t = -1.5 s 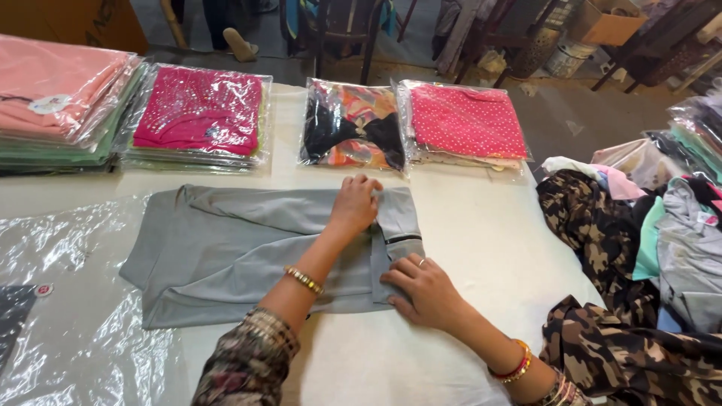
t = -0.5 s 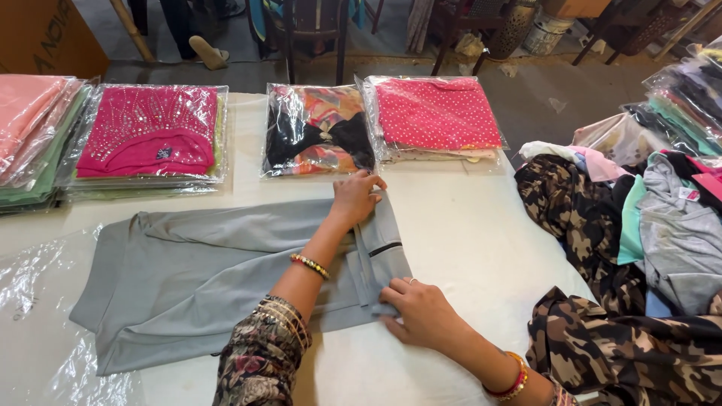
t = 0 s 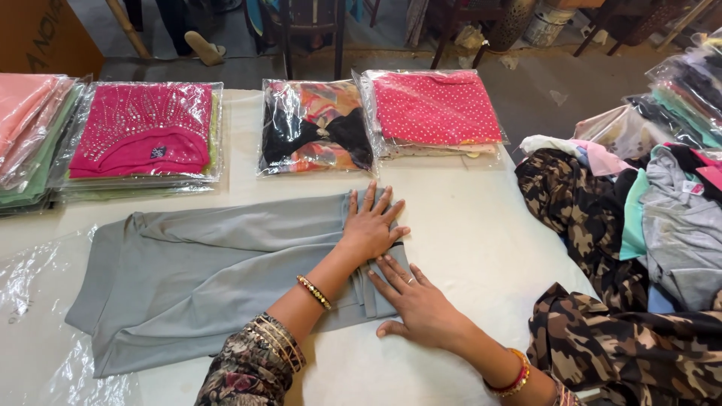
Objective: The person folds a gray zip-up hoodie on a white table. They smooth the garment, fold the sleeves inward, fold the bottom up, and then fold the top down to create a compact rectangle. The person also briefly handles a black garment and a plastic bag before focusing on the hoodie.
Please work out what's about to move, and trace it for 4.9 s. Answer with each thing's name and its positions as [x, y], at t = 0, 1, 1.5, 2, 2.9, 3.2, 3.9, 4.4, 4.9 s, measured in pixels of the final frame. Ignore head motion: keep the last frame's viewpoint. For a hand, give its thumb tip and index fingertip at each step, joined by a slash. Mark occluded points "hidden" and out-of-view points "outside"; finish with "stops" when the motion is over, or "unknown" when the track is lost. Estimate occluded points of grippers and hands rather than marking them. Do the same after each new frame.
gray zip-up hoodie: [237, 273] [247, 271] [241, 275] [256, 269] [204, 277] [189, 274] [208, 246] [270, 188] [288, 264]
left hand: [407, 229]/[402, 200] [369, 195]/[364, 183] [365, 202]/[370, 191] [432, 306]/[421, 284] [125, 339]/[138, 311] [112, 325]/[87, 314] [135, 278]/[132, 263] [178, 224]/[184, 205] [207, 265]/[221, 255]
right hand: [375, 334]/[373, 274] [407, 262]/[407, 250] [407, 261]/[406, 249] [410, 210]/[385, 202] [147, 212]/[138, 198] [132, 220]/[123, 199] [242, 177]/[227, 140] [358, 198]/[350, 179] [363, 235]/[356, 223]

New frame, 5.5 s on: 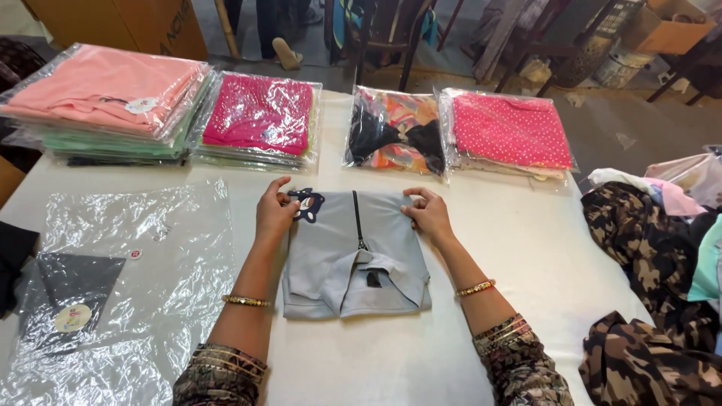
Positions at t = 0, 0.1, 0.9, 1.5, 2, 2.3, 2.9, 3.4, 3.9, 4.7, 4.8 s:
left hand: [300, 205]/[290, 178] [299, 208]/[288, 181] [286, 272]/[294, 236] [297, 283]/[309, 243] [285, 289]/[295, 282] [286, 298]/[295, 288] [356, 234]/[356, 204] [332, 246]/[323, 210] [358, 293]/[357, 259] [348, 273]/[355, 256] [354, 276]/[359, 257]
right hand: [401, 209]/[403, 196] [402, 210]/[405, 196] [421, 263]/[407, 243] [430, 286]/[407, 252] [430, 276]/[423, 269] [430, 286]/[417, 282] [360, 244]/[364, 204] [398, 234]/[403, 201] [385, 308]/[376, 268] [379, 287]/[373, 278] [380, 285]/[374, 274]

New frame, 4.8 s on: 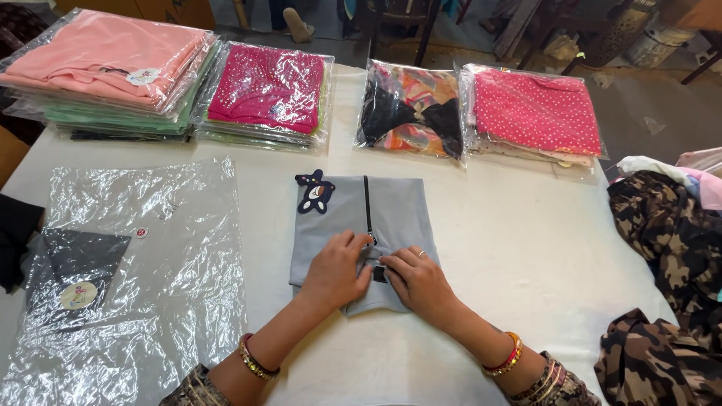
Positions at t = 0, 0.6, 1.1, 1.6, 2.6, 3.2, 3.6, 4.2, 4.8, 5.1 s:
left hand: [361, 262]/[367, 243] [363, 273]/[360, 248] [339, 260]/[346, 246] [327, 296]/[334, 290] [334, 274]/[330, 266] [398, 281]/[396, 269] [404, 242]/[412, 237] [401, 235]/[410, 229] [396, 291]/[400, 287] [398, 305]/[400, 296]
right hand: [387, 273]/[381, 262] [393, 270]/[386, 260] [404, 259]/[402, 250] [432, 292]/[424, 293] [416, 275]/[423, 267] [421, 258]/[420, 237] [428, 266]/[428, 241] [430, 281]/[424, 240] [439, 277]/[416, 259] [437, 261]/[424, 251]

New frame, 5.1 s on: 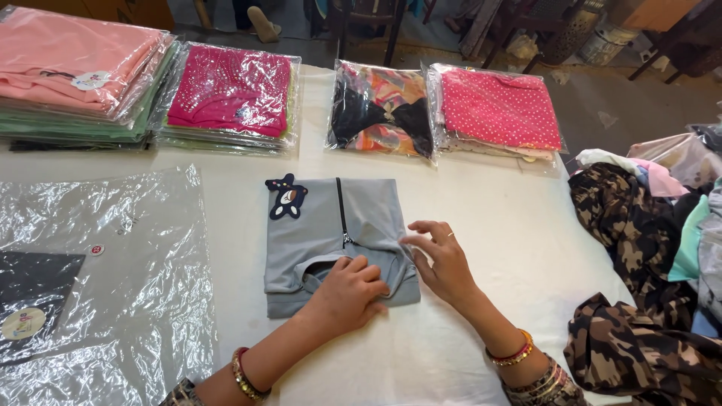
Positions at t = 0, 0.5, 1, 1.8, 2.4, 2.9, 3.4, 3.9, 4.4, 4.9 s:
left hand: [378, 302]/[380, 293] [330, 256]/[326, 230] [311, 269]/[299, 259] [292, 269]/[308, 240] [269, 287]/[278, 281] [294, 269]/[314, 262] [312, 250]/[314, 229] [307, 260]/[322, 249] [325, 265]/[325, 256] [325, 255]/[333, 248]
right hand: [414, 256]/[401, 247] [381, 257]/[372, 236] [339, 235]/[335, 227] [341, 228]/[337, 205] [413, 274]/[407, 259] [360, 284]/[358, 272] [329, 300]/[336, 288] [328, 301]/[342, 282] [365, 255]/[369, 242] [379, 241]/[375, 232]

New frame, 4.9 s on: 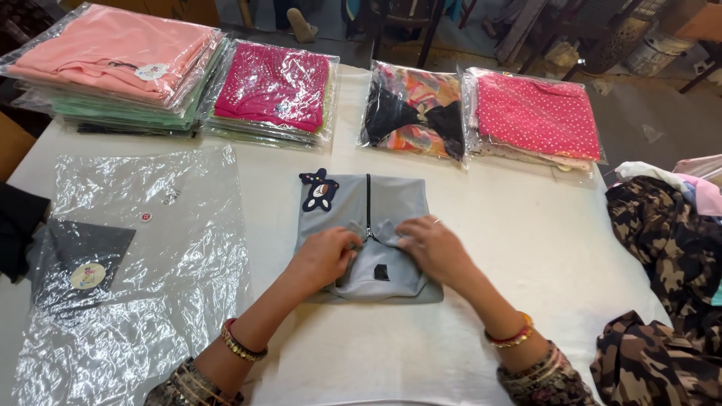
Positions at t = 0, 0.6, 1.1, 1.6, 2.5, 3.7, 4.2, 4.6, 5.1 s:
left hand: [351, 249]/[359, 242] [381, 237]/[386, 236] [298, 293]/[314, 274] [309, 236]/[317, 230] [319, 183]/[309, 168] [355, 268]/[360, 227] [377, 292]/[386, 284] [365, 301]/[381, 294] [327, 267]/[335, 259]
right hand: [405, 239]/[401, 229] [446, 279]/[427, 274] [437, 275]/[431, 265] [436, 246]/[429, 226] [397, 193]/[403, 175] [411, 246]/[400, 218] [439, 269]/[434, 264] [447, 278]/[432, 271] [443, 281]/[436, 274]

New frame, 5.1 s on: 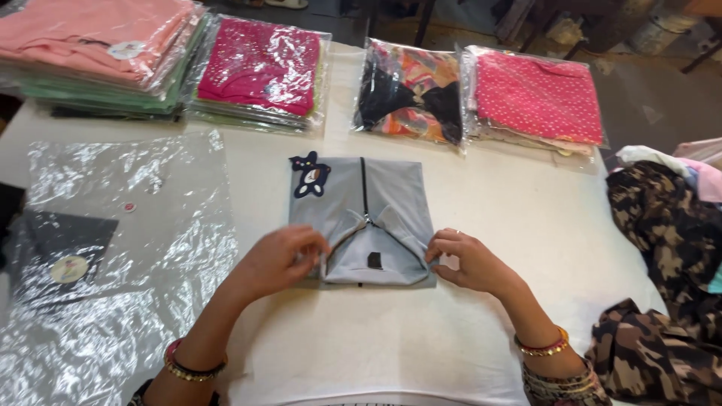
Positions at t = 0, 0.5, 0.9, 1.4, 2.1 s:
left hand: [318, 258]/[326, 250] [287, 281]/[296, 271] [301, 215]/[303, 214] [332, 174]/[323, 145] [302, 213]/[289, 174]
right hand: [436, 270]/[429, 263] [429, 275]/[428, 266] [423, 221]/[419, 209] [395, 178]/[402, 152] [401, 207]/[413, 168]

